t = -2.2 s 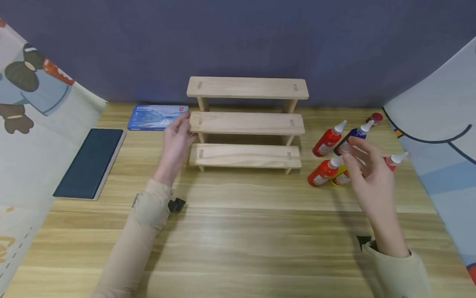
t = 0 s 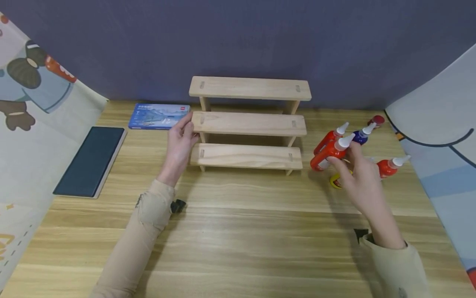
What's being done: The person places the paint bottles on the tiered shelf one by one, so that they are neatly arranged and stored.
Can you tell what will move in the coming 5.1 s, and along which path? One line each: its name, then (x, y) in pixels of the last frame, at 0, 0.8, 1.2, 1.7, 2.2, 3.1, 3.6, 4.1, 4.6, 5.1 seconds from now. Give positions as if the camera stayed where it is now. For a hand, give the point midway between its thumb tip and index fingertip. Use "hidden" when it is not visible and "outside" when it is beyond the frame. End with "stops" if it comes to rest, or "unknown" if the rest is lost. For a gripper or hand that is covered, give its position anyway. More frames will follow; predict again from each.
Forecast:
red paint bottle: (329, 155) (319, 128) (309, 114) (302, 108) stops
yellow paint bottle: (336, 180) (336, 180) (336, 180) (336, 180) (336, 180) (336, 180) (336, 180) (336, 180) (336, 180) (352, 174)
right hand: (336, 151) (325, 121) (316, 107) (308, 98) (307, 98) (336, 94) (366, 118) (373, 140) (363, 160) (357, 168)

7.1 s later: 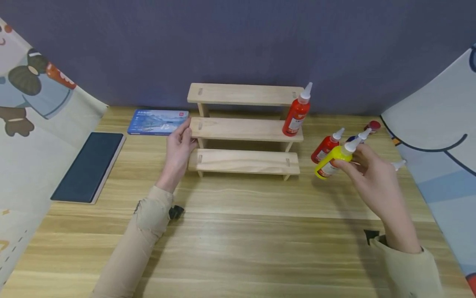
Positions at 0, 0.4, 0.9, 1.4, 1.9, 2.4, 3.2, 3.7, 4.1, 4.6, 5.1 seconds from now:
yellow paint bottle: (334, 161) (324, 151) (305, 143) (286, 134) (270, 126) (256, 120) (249, 114) stops
right hand: (343, 157) (330, 145) (310, 134) (289, 124) (272, 116) (256, 107) (249, 102) (251, 102) (267, 105) (308, 117) (356, 124)

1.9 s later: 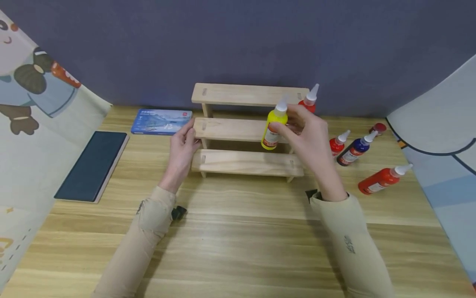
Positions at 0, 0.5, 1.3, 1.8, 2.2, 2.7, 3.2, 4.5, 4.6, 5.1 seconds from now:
yellow paint bottle: (274, 127) (260, 121) (253, 115) stops
right hand: (276, 117) (260, 108) (253, 103) (255, 103) (272, 106) (313, 119) (362, 126) (399, 166) (396, 170) (392, 176)

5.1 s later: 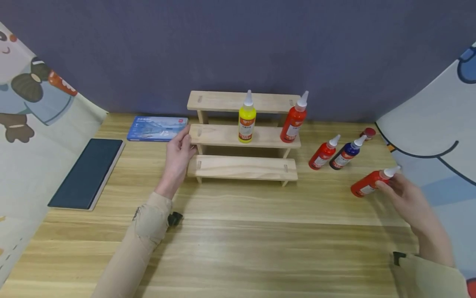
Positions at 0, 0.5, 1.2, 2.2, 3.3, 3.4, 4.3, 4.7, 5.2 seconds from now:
red paint bottle: (371, 183) (371, 183) (369, 183) (353, 173) (312, 161) (309, 161) (272, 156) (255, 157) (236, 153)
right hand: (382, 178) (382, 179) (380, 179) (367, 167) (325, 154) (322, 153) (281, 148) (262, 149) (241, 145)

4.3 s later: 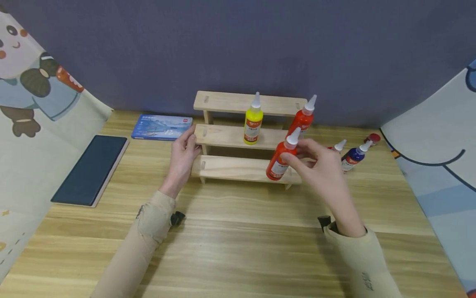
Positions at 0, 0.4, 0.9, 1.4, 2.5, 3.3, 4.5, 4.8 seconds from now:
red paint bottle: (282, 159) (263, 159) (245, 155) (233, 145) (215, 125) (207, 121) stops
right hand: (288, 151) (268, 151) (247, 146) (236, 135) (213, 115) (205, 111) (214, 108) (227, 111)

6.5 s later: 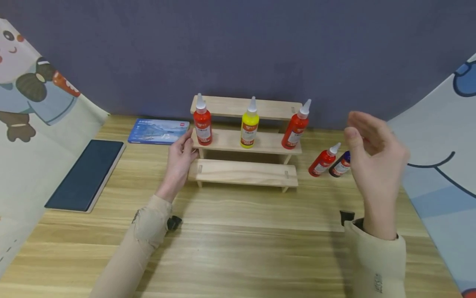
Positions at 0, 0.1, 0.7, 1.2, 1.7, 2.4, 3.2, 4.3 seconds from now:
right hand: (352, 118) (355, 118) (353, 129) (347, 135) (339, 143) (335, 150) (330, 157) (331, 158)

